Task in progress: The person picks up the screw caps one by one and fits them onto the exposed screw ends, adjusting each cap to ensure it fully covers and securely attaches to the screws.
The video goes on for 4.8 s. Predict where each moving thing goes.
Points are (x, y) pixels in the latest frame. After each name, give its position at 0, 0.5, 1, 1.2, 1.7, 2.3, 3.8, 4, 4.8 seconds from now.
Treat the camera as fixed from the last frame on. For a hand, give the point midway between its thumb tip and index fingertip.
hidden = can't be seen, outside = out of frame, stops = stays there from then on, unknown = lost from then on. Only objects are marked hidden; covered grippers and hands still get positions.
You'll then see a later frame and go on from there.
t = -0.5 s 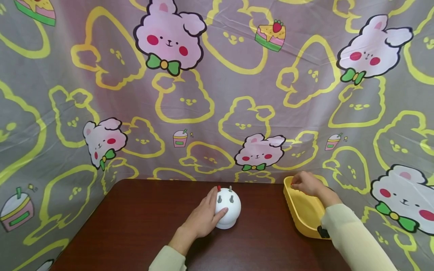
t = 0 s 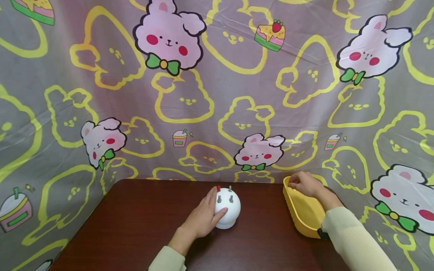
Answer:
small red screw cap: hidden hidden hidden hidden (272, 180) (269, 180) (255, 181) (252, 181) (244, 183)
right hand: (289, 186) (286, 186) (283, 184) (281, 184) (272, 184) (268, 183) (254, 184) (251, 184) (242, 185)

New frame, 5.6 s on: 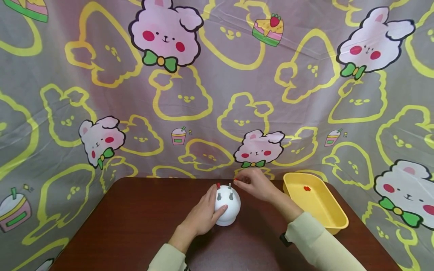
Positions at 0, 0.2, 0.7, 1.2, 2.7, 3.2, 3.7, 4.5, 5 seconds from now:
right hand: (234, 183) (233, 184) (229, 184) (228, 186) (229, 188) (231, 188) (233, 188) (240, 189) (247, 188)

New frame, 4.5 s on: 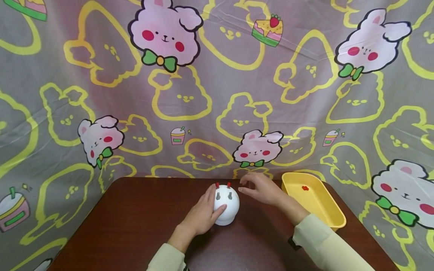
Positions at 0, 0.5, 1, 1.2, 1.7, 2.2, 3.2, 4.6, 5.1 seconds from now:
right hand: (240, 188) (246, 187) (251, 187) (254, 187) (260, 185) (266, 182) (278, 180) (295, 179) (300, 183)

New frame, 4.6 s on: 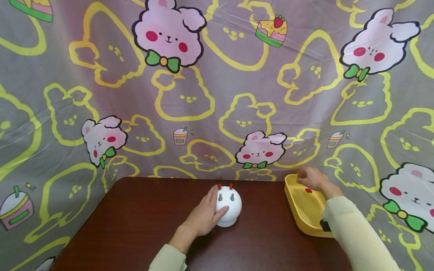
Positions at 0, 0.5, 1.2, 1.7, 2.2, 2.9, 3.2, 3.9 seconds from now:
right hand: (299, 181) (303, 185) (310, 188) (310, 188) (309, 188) (308, 189) stops

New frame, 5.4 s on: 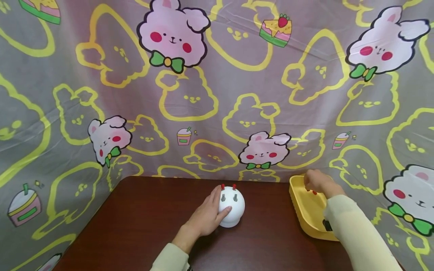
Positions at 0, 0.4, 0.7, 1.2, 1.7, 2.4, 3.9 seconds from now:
small red screw cap: (308, 190) (304, 188) hidden hidden hidden hidden (281, 179)
right hand: (309, 189) (303, 188) (300, 186) (296, 183) (291, 182) (288, 179) (279, 180)

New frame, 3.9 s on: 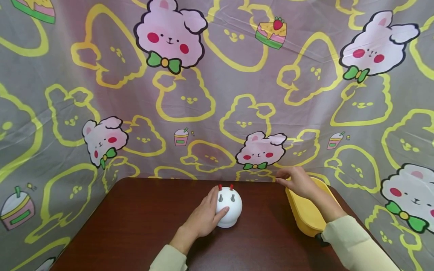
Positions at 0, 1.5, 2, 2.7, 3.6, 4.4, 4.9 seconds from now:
small red screw cap: (277, 179) (257, 184) (251, 185) (244, 187) hidden (225, 189) (223, 191)
right hand: (276, 180) (255, 187) (250, 188) (242, 189) (231, 190) (224, 191) (221, 193)

